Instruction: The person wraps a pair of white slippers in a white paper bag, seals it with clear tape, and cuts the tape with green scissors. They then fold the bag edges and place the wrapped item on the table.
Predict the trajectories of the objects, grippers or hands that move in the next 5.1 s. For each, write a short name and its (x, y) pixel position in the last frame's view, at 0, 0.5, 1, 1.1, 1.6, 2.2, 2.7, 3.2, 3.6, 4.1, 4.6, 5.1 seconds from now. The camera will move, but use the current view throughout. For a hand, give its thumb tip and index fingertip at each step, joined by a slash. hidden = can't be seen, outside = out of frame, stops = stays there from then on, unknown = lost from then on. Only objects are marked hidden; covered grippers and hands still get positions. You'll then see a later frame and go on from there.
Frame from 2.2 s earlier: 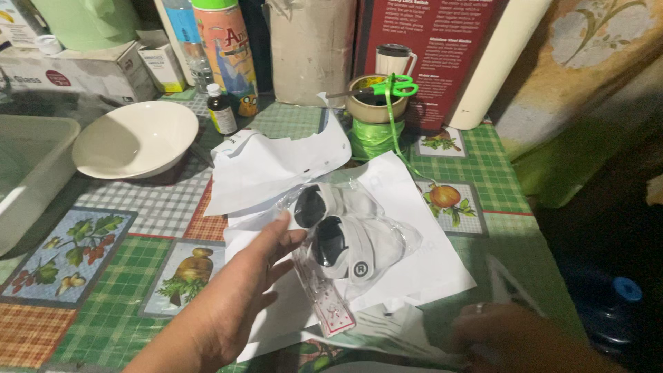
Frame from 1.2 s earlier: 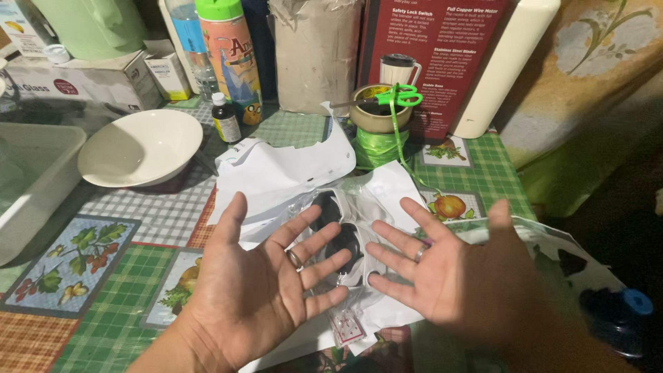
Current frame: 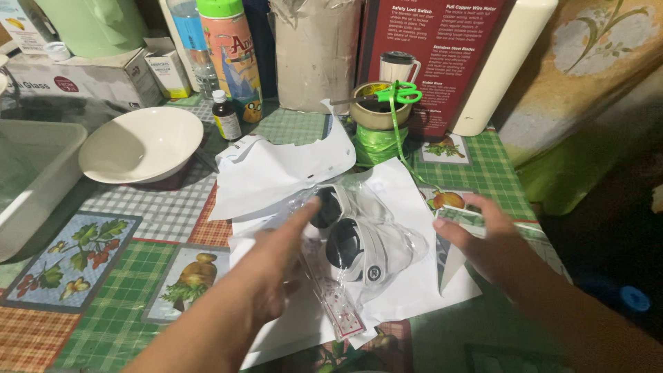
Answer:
white slippers in clear plastic bag: (360, 243) (342, 229) (234, 258) (300, 249) (427, 209) (433, 208) (430, 185) (409, 105) (426, 94) (434, 87) (500, 51) (405, 266)
large white paper sheets with blue lettering: (352, 271) (352, 271) (352, 271) (352, 271) (282, 264) (329, 217) (357, 240) (347, 151) (353, 143) (369, 138) (408, 114) (336, 265)
printed paper scrap with cut-out holes: (497, 236) (490, 201) (507, 194) stops
white worksheet with printed boxes: hidden hidden hidden hidden (350, 332) (350, 332) (350, 332) (350, 332) (338, 275) (201, 262) (137, 196) (184, 288)
cut white paper with blue doodles: hidden hidden hidden hidden (410, 305) (410, 305) (410, 305) (410, 305) (410, 305) (410, 305) (353, 250) (266, 170)
left hand: (313, 203)/(292, 236) (309, 213)/(285, 204) (164, 225)/(211, 230) (255, 225)/(282, 237) (328, 330)/(328, 276) (307, 216)/(291, 208) (348, 241)/(336, 232) (351, 266)/(344, 226) (352, 339)/(359, 264) (199, 241)/(203, 221) (123, 171)/(137, 165) (187, 275)/(205, 247)
right hand: (445, 229)/(469, 212) (402, 185)/(400, 183) (384, 208)/(405, 189) (386, 169)/(380, 179) (473, 199)/(460, 206) (447, 231)/(471, 201) (452, 210)/(462, 177) (417, 190)/(436, 146) (423, 185)/(440, 143) (438, 181)/(456, 134) (486, 165)/(519, 109) (412, 349)/(435, 248)

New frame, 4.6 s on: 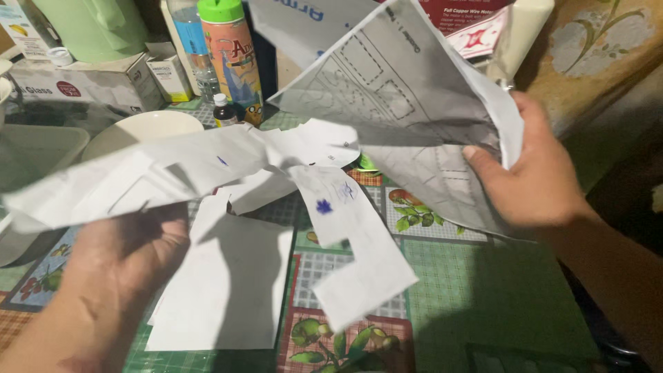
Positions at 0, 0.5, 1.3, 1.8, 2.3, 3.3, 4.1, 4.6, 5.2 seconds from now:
white slippers in clear plastic bag: (485, 44) (397, 250) (391, 243) (395, 246) (426, 223) (421, 247) (432, 259) stops
green scissors: (389, 95) (389, 95) (389, 95) (389, 95) (389, 95) (389, 95) (389, 95) (452, 57) (536, 224)
roll of clear tape: (382, 106) (382, 106) (382, 106) (382, 106) (382, 106) (382, 106) (382, 106) (393, 102) (383, 173)
large white paper sheets with blue lettering: (399, 104) (331, 249) (353, 272) (360, 273) stops
white worksheet with printed boxes: (145, 176) (189, 267) stops
cut white paper with blue doodles: (347, 233) (272, 160) stops
left hand: (132, 154)/(146, 149) (190, 257)/(207, 232) (308, 183)/(301, 179) (326, 230)/(270, 185) (418, 223)/(374, 180) (407, 243)/(387, 210) (349, 214)/(314, 174) (405, 109)/(396, 95) (349, 143)/(377, 164)
right hand: (473, 152)/(504, 98) (403, 328)/(426, 234) (437, 266)/(416, 214) (404, 257)/(430, 193) (487, 218)/(461, 176) (425, 231)/(420, 222) (438, 162)/(440, 128) (454, 53)/(464, 45) (458, 155)/(411, 165)

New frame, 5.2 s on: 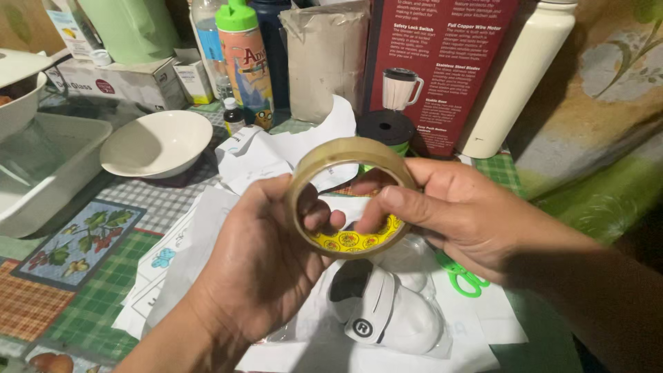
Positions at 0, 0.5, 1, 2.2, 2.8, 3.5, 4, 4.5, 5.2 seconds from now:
white slippers in clear plastic bag: (373, 300) (373, 300) (373, 300) (373, 300) (373, 300) (343, 281) (397, 185) (395, 260) (388, 249)
roll of clear tape: (352, 197) (368, 209) (373, 228) (395, 327) (482, 313) (425, 345) (459, 320) (466, 278) (483, 280)
left hand: (293, 169)/(317, 193) (374, 217)/(376, 223) (311, 198)/(351, 204) (410, 227)/(412, 238) (412, 265)/(384, 239) (291, 222)/(291, 237) (359, 182)/(347, 195) (383, 248)/(376, 241) (388, 232)/(372, 232)
right hand: (394, 191)/(362, 195) (410, 218)/(399, 219) (455, 239)/(394, 231) (428, 261)/(410, 275) (449, 227)/(443, 215) (387, 274)/(382, 289) (436, 251)/(418, 255) (427, 202)/(425, 216) (460, 200)/(450, 212)

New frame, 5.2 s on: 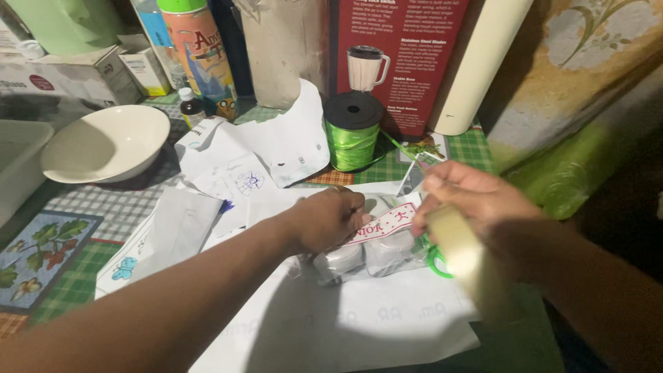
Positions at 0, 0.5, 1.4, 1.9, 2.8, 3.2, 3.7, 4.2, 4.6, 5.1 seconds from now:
white slippers in clear plastic bag: (368, 240) (345, 253) (347, 248) (379, 237) (405, 306) stops
green scissors: (435, 257) (435, 257) (435, 257) (435, 257) (435, 257) (435, 257) (435, 257) (454, 254) (477, 267) (471, 311)
roll of clear tape: (466, 261) (412, 262) (445, 233) (478, 257) (400, 246) (396, 291) (347, 342) (326, 336) (325, 341) (329, 342)
left hand: (369, 220)/(353, 221) (344, 171)/(355, 219) (355, 240)/(334, 232) (370, 225)/(355, 220) (414, 223)/(410, 267) (406, 272)/(399, 320) (380, 274)/(359, 259) (344, 284)/(356, 295) (349, 283)/(364, 302) (356, 284)/(365, 308)
right hand: (440, 184)/(430, 197) (389, 189)/(384, 196) (419, 184)/(418, 188) (442, 199)/(436, 211) (403, 201)/(388, 206) (378, 215)/(382, 221) (387, 187)/(390, 189) (462, 273)/(467, 257) (505, 289)/(520, 276) (562, 361)/outside

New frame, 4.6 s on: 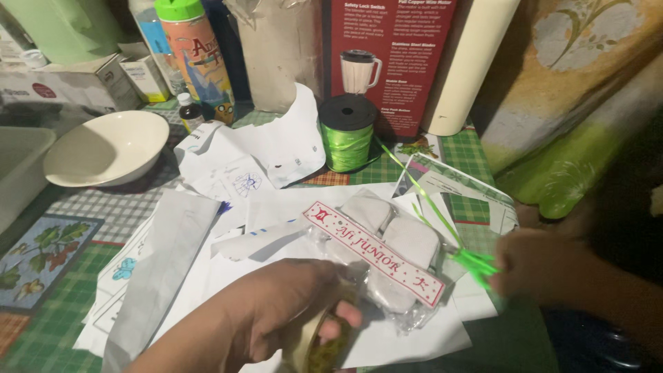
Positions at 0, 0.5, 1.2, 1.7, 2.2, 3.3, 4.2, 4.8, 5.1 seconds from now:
green scissors: (468, 259) (462, 298) outside (440, 372) (410, 352) (411, 227) stops
roll of clear tape: (319, 334) (323, 334) (319, 351) (313, 348) (321, 359) (317, 261) (343, 277) (310, 263) (315, 268)
left hand: (343, 276)/(358, 295) (348, 276)/(359, 300) (349, 300)/(357, 306) (346, 298)/(349, 312) (350, 303)/(342, 326) (321, 231)/(317, 232) (348, 271)/(337, 252) (327, 264)/(312, 239) (334, 260)/(329, 253)
right hand: (499, 282)/(514, 269) (553, 348)/outside (516, 371)/outside (502, 370)/outside (501, 361)/outside (395, 205)/(394, 206) (359, 254)/(359, 251) (419, 173)/(421, 191) (379, 203)/(390, 214)

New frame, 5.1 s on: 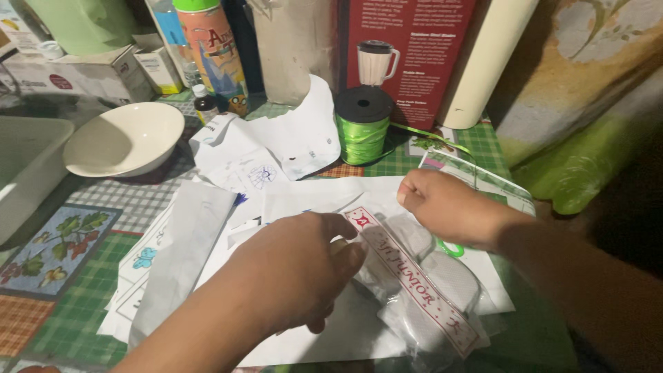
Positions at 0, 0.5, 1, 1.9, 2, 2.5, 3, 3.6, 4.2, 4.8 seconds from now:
white slippers in clear plastic bag: (420, 280) (417, 288) (402, 274) stops
green scissors: (448, 245) (448, 245) (436, 216) (436, 309) (429, 303) (408, 301) (395, 224) (471, 238) (493, 168) (438, 191)
roll of clear tape: (337, 259) (323, 295) (310, 328) (320, 345) (320, 342) (327, 348) (326, 274) (404, 300) (338, 278) hidden
left hand: (357, 250)/(349, 244) (347, 288)/(368, 275) (332, 279)/(327, 283) (339, 281)/(343, 305) (336, 287)/(340, 307) (335, 298)/(336, 310) (342, 269)/(334, 266) (410, 336)/(405, 326) (360, 255)/(325, 280) (333, 261)/(303, 263)
right hand: (395, 195)/(405, 206) (392, 237)/(403, 216) (446, 244)/(466, 220) outside/(454, 329) (472, 315)/(446, 312) (424, 311)/(424, 336) (374, 254)/(363, 251) (432, 269)/(429, 261) (445, 205)/(437, 187) (416, 220)/(416, 213)

